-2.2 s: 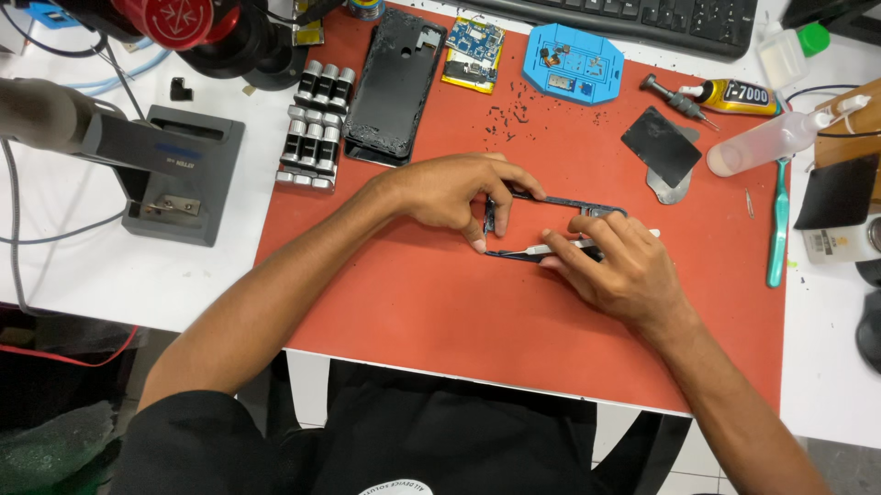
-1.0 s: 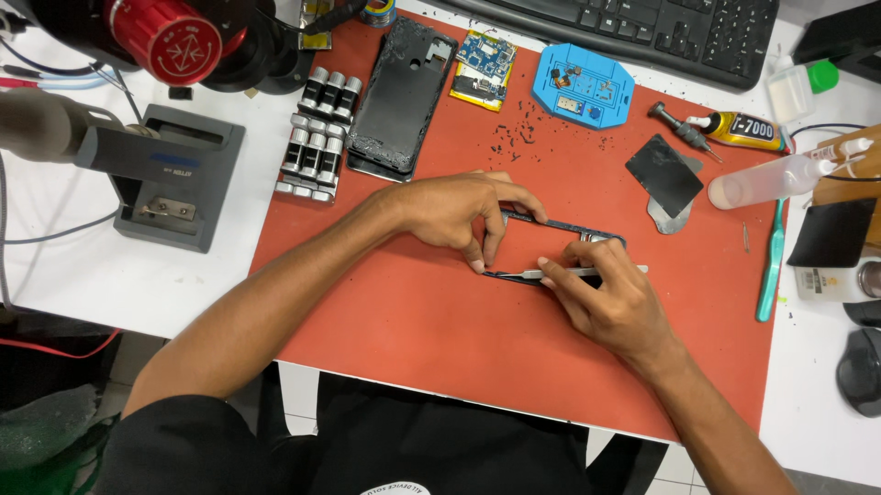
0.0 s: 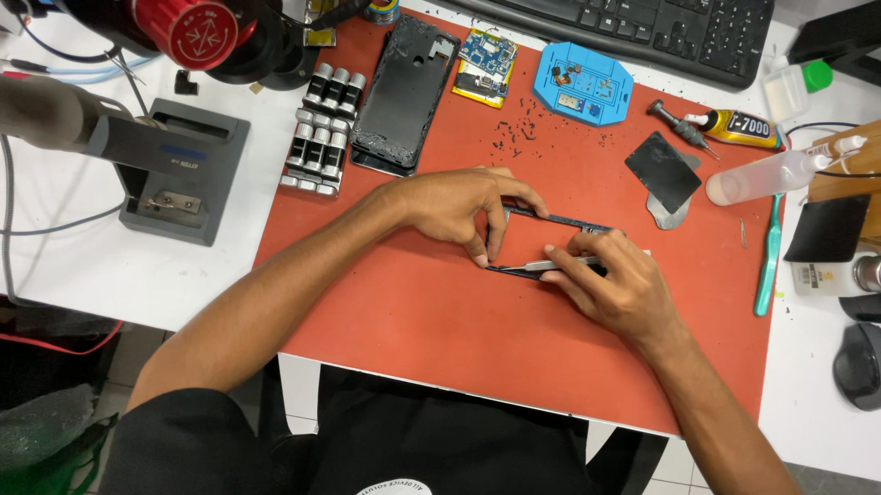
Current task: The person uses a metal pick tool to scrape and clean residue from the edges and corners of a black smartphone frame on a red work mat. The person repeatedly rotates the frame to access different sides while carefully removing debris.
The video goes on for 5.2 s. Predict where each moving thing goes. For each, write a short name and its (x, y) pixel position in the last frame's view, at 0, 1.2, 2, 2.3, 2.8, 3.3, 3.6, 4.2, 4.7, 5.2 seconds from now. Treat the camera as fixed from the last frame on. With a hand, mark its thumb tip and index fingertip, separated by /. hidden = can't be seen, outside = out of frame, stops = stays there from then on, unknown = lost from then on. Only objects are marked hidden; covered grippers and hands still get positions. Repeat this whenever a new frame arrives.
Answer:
right hand: (551, 265)/(555, 251) (556, 267)/(563, 266) (554, 266)/(563, 257) (563, 262)/(567, 265) (567, 267)/(570, 268) (553, 269)/(563, 252) (561, 266)/(564, 262) (553, 271)/(562, 269) (552, 265)/(553, 262) (560, 275)/(548, 270)

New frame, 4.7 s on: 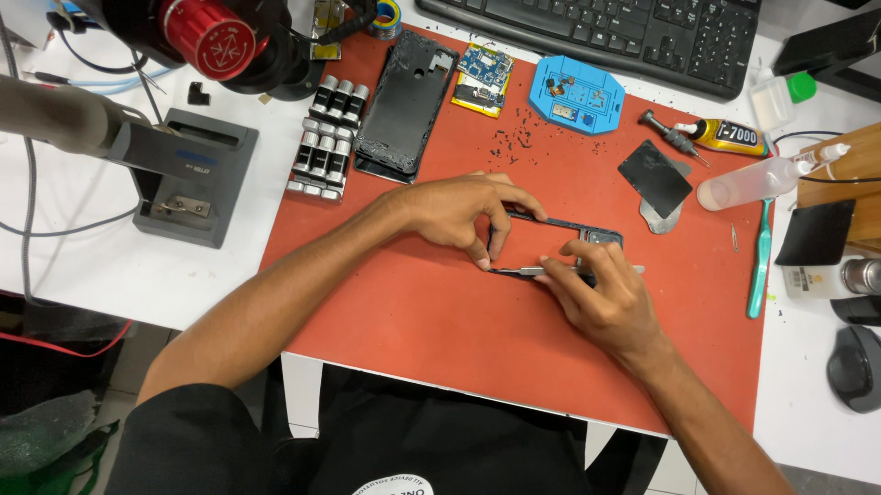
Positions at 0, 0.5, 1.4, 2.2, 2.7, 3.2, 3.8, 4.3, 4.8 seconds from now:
right hand: (548, 266)/(548, 263) (555, 275)/(544, 271) (546, 274)/(543, 278) (545, 269)/(547, 275) (550, 268)/(552, 270) (540, 270)/(540, 265) (542, 267)/(546, 257) (544, 268)/(550, 261) (566, 262)/(551, 257)

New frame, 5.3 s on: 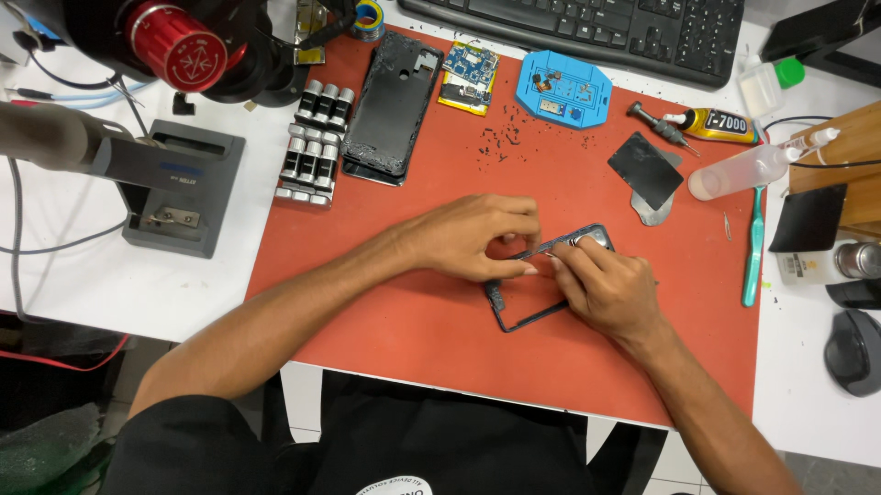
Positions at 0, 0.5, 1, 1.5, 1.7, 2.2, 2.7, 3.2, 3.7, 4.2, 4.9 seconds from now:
black smartphone frame: (551, 278) (550, 276) (550, 276) (550, 276) (550, 276) (550, 276) (552, 280) (545, 262) (534, 242) (533, 237) (534, 219)
metal tweezers (pick tool): (600, 268) (603, 258) (604, 267) (601, 264) (605, 261) (613, 241) (616, 231) (621, 239) (608, 241) (606, 259) (592, 281)
left hand: (530, 275)/(528, 256) (531, 246)/(543, 246) (534, 284)/(537, 274) (529, 269)/(530, 268) (528, 230)/(526, 224) (498, 153)/(490, 158) (535, 278)/(515, 240) (513, 233)/(509, 228) (506, 232)/(524, 212) (503, 291)/(508, 273) (511, 305)/(519, 276)
right hand: (557, 258)/(552, 250) (564, 256)/(558, 251) (555, 280)/(576, 287) (556, 275)/(580, 289) (566, 262)/(582, 273) (587, 237)/(571, 214) (591, 224)/(592, 212) (591, 238)/(591, 216) (579, 241)/(578, 222) (568, 264)/(572, 246) (568, 285)/(575, 286)

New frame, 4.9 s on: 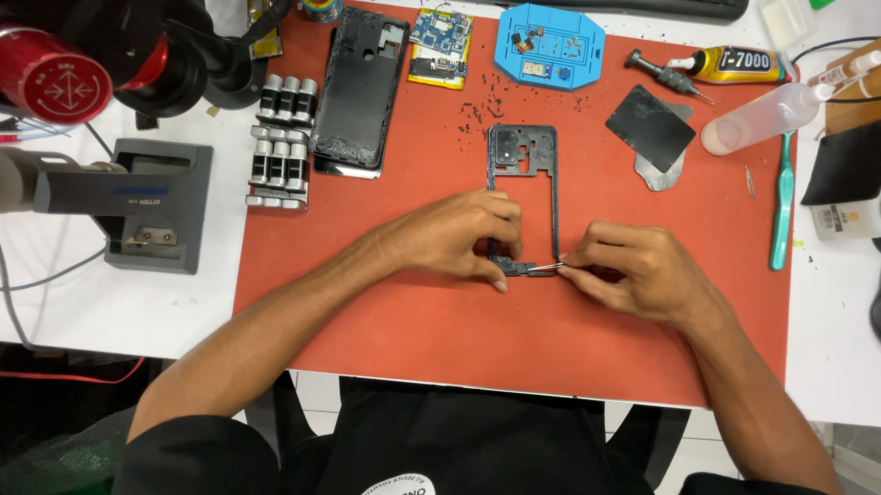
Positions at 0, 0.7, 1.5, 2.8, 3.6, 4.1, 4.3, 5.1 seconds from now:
black smartphone frame: (523, 201) (513, 202) (507, 216) (486, 207) stops
metal tweezers (pick tool): (592, 263) (602, 266) (614, 264) (603, 255) (603, 253) (603, 251) stops
left hand: (505, 294)/(513, 263) (530, 273)/(532, 264) (559, 265)/(552, 257) (533, 253)/(535, 238) stops
right hand: (566, 269)/(573, 269) (574, 276)/(573, 268) (587, 275)/(594, 266) (582, 256)/(587, 257) (576, 252)/(583, 250) (585, 252)/(582, 250) (590, 239)/(579, 240) (583, 246)/(584, 242)

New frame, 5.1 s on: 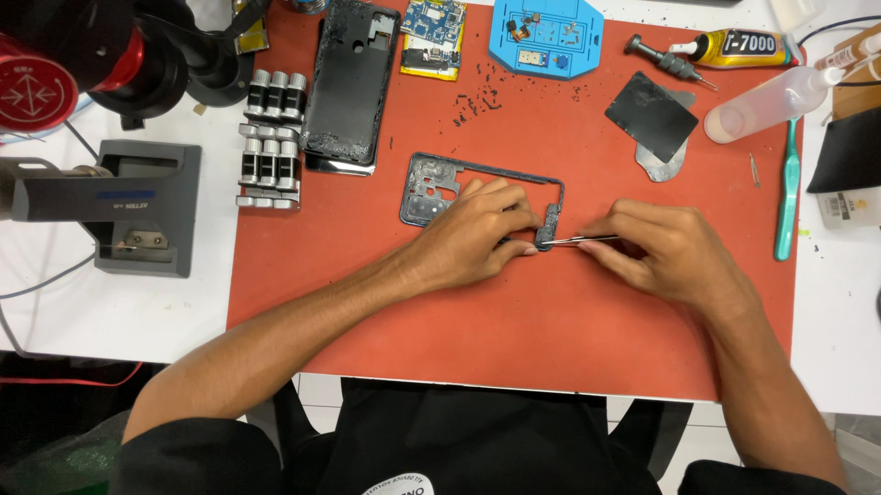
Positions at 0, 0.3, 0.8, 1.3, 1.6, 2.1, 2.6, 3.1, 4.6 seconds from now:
black smartphone frame: (482, 201) (481, 201) (479, 199) (476, 195) (474, 194) (471, 193) (470, 191) (469, 190) (459, 181)
metal tweezers (pick tool): (604, 238) (604, 241) (602, 241) (603, 230) (601, 231) (601, 225) (604, 226) (604, 219) (592, 213)
left hand: (534, 253)/(537, 236) (535, 249)/(536, 234) (534, 242)/(534, 231) (533, 234)/(534, 218) (533, 230)/(532, 216) (527, 225)/(535, 206) (527, 220)/(533, 200) (526, 219)/(532, 193) (517, 205)/(527, 178)
right hand: (583, 240)/(584, 236) (582, 240)/(594, 243) (581, 238)/(577, 232) (589, 224)/(578, 224) (582, 227)/(578, 225) (584, 221)/(582, 214) (571, 227)/(576, 201) (575, 221)/(583, 200) (574, 212)/(590, 213)

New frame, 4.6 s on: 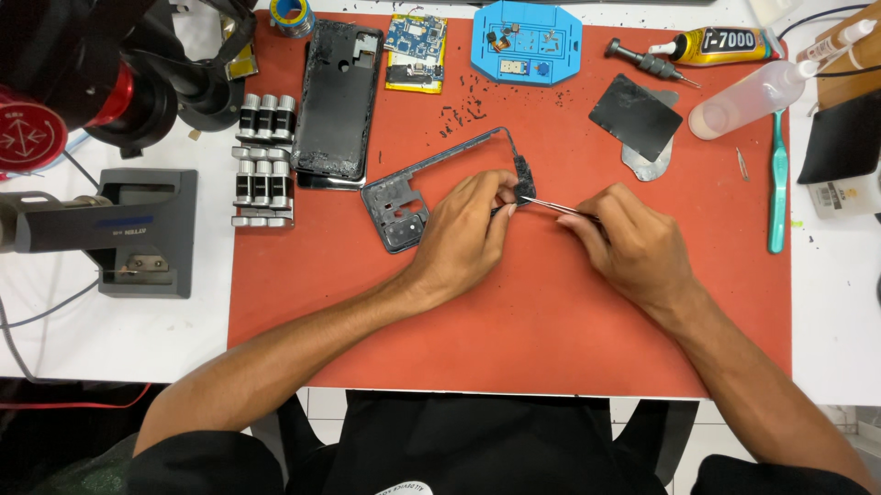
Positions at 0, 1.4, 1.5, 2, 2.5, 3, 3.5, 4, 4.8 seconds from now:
right hand: (565, 215)/(580, 214) (574, 212)/(590, 208) (573, 210)/(590, 208) (573, 209)/(575, 195) (563, 211)/(569, 201) (559, 210)/(573, 209) (565, 199)/(567, 198) stops

